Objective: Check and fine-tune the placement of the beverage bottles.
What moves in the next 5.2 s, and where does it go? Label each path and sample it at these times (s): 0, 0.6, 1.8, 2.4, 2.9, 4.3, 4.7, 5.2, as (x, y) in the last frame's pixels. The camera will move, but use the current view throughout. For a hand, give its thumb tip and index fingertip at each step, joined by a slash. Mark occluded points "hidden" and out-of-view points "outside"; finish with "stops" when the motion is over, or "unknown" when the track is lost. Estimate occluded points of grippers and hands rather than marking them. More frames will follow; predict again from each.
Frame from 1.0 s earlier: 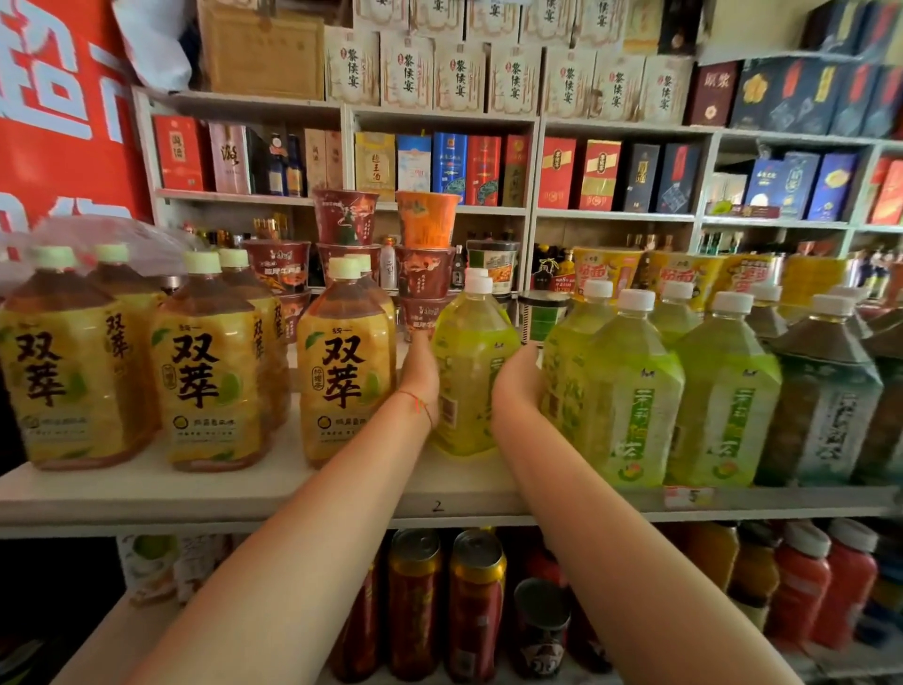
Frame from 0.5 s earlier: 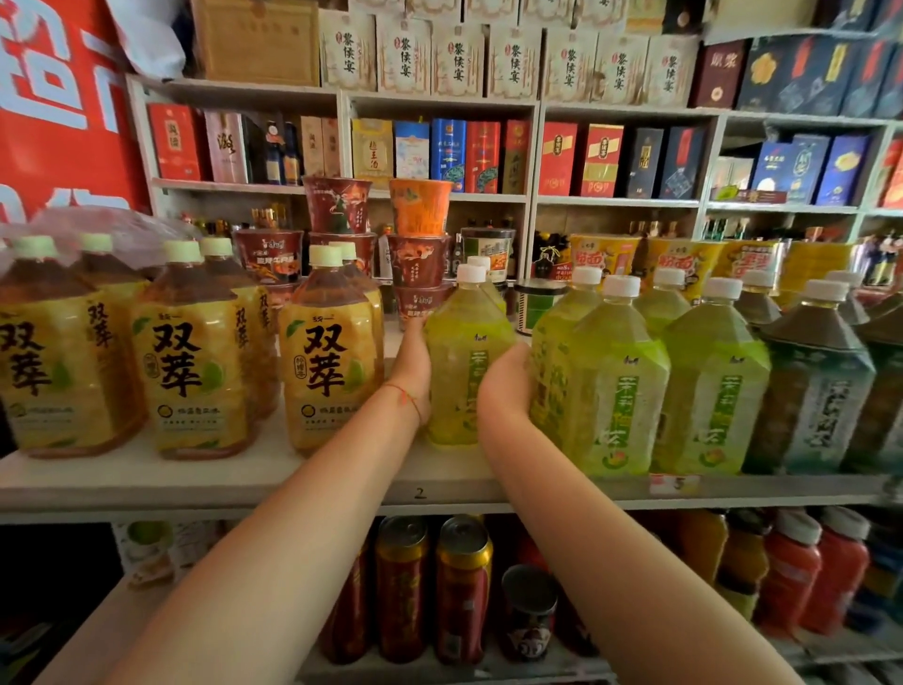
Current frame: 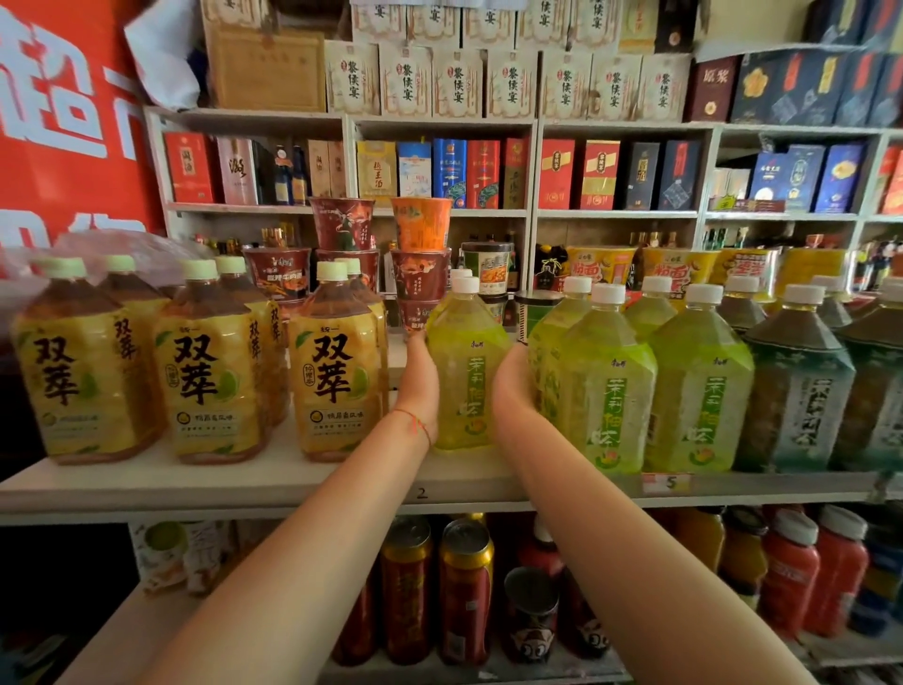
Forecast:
green tea bottles with white caps: (464, 370) (467, 361) (465, 385) (464, 384) (502, 387) (519, 390) stops
yellow-label iced tea bottles: (336, 367) (336, 367) (336, 367) (336, 367) (336, 367) (366, 375) (380, 380) (426, 379)
left hand: (423, 330)/(468, 343) (415, 322)/(449, 331) (414, 353)/(450, 365) (442, 344)/(482, 356) (480, 344)/(511, 350) (315, 339)/(376, 363) (346, 339)/(404, 355) (282, 345)/(311, 340)
right hand: (522, 345)/(511, 354) (520, 348)/(492, 349) (521, 361)/(488, 370) (453, 352)/(502, 292) (475, 350)/(483, 329) (412, 335)/(370, 355) (405, 323)/(418, 304) (323, 352)/(327, 327)

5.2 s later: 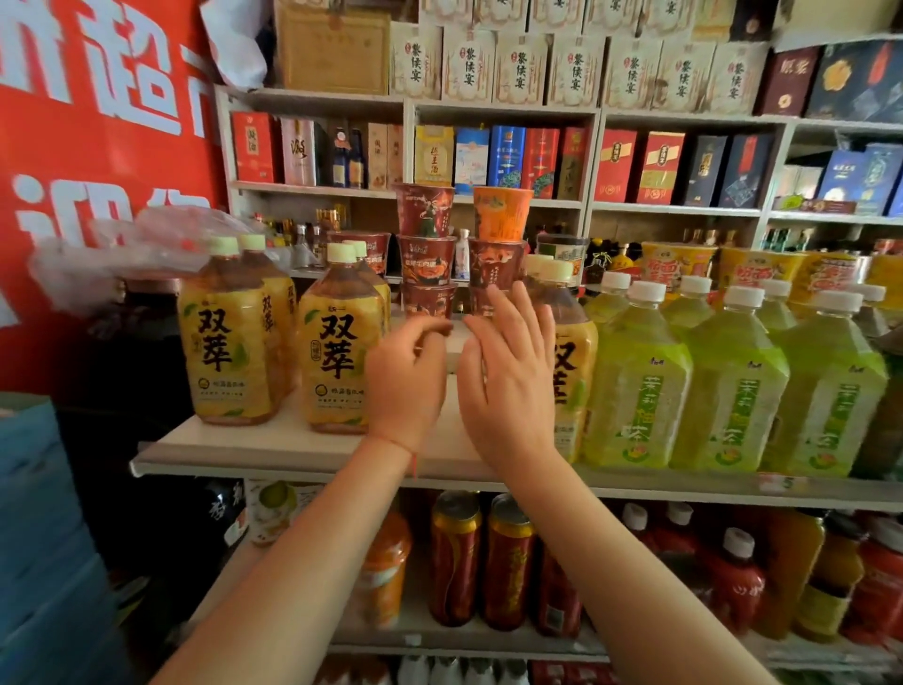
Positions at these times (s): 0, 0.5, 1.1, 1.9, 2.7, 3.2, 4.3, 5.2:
yellow-label iced tea bottles: (340, 343) (345, 343) (369, 355) (427, 369) (463, 364) stops
yellow-label iced tea bottles: (230, 336) (230, 336) (230, 336) (230, 336) (230, 336) (238, 334) (312, 355) (363, 360)
left hand: (427, 329)/(448, 325) (295, 296)/(347, 317) (342, 310)/(389, 330) (453, 384)/(430, 323) (166, 291)/(179, 279) (206, 295)/(248, 319) (281, 304)/(332, 329) (336, 326)/(369, 327)
right hand: (478, 338)/(470, 314) (387, 300)/(360, 318) (419, 308)/(372, 329) (389, 309)/(414, 293) (312, 334)/(322, 291) (191, 352)/(269, 317) (263, 363)/(354, 314) (311, 313)/(347, 292)

